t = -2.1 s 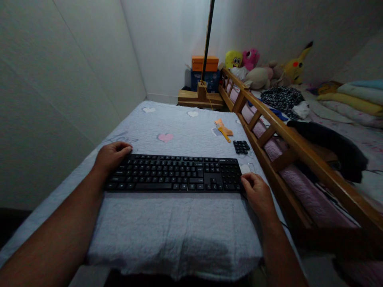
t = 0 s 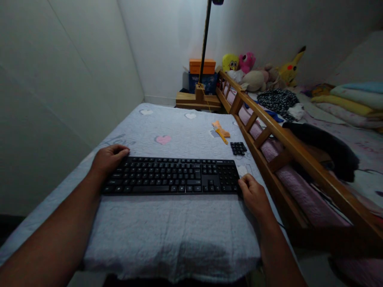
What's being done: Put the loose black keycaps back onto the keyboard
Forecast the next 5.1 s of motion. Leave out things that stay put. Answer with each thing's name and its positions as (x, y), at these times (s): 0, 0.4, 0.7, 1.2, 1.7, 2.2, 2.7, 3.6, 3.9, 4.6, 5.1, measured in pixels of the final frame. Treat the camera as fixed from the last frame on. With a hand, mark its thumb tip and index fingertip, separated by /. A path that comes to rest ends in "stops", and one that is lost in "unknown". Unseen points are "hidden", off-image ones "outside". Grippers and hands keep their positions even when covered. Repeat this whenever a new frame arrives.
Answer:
black keycap: (242, 153) (242, 153) (242, 153) (242, 153) (243, 153) (246, 153) (237, 172) (233, 176) stops
right hand: (239, 180)/(243, 187) (239, 182)/(242, 186) (240, 184)/(241, 187) (249, 157)/(248, 158) (244, 153)/(245, 154) (247, 154)/(246, 152) (238, 175)/(236, 176) (234, 179)/(233, 182) stops

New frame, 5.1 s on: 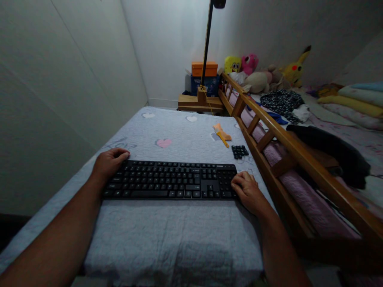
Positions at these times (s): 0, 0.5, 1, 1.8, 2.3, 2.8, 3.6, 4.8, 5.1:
black keycap: (240, 156) (240, 156) (240, 156) (240, 156) (240, 157) (245, 160) (228, 182) stops
right hand: (233, 183)/(231, 188) (233, 184)/(232, 188) (233, 184)/(233, 187) (243, 156)/(244, 158) (241, 156)/(243, 157) (246, 158)/(244, 159) (230, 183)/(229, 185) (229, 184)/(227, 187) (228, 184)/(227, 188)

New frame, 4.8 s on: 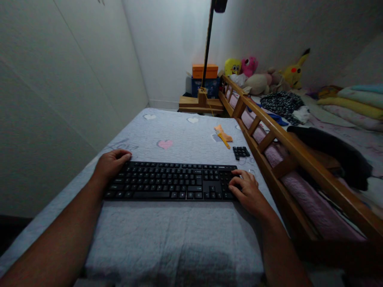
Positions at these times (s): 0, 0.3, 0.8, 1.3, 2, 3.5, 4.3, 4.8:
black keycap: (238, 159) (238, 159) (238, 159) (238, 159) (238, 159) (237, 158) (238, 161) (228, 179)
right hand: (231, 186)/(229, 189) (230, 185)/(229, 189) (230, 185)/(228, 189) (230, 186)/(229, 189) (231, 187)/(230, 188) (239, 159)/(240, 159) (237, 163)/(238, 162) (228, 181)/(228, 180)

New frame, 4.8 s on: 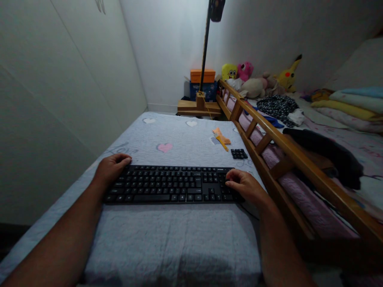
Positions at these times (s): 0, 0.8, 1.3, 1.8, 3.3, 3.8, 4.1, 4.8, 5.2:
black keycap: (227, 181) (224, 184) (224, 185) stops
right hand: (226, 183)/(227, 182) (226, 186)/(223, 187) (225, 185)/(223, 189) stops

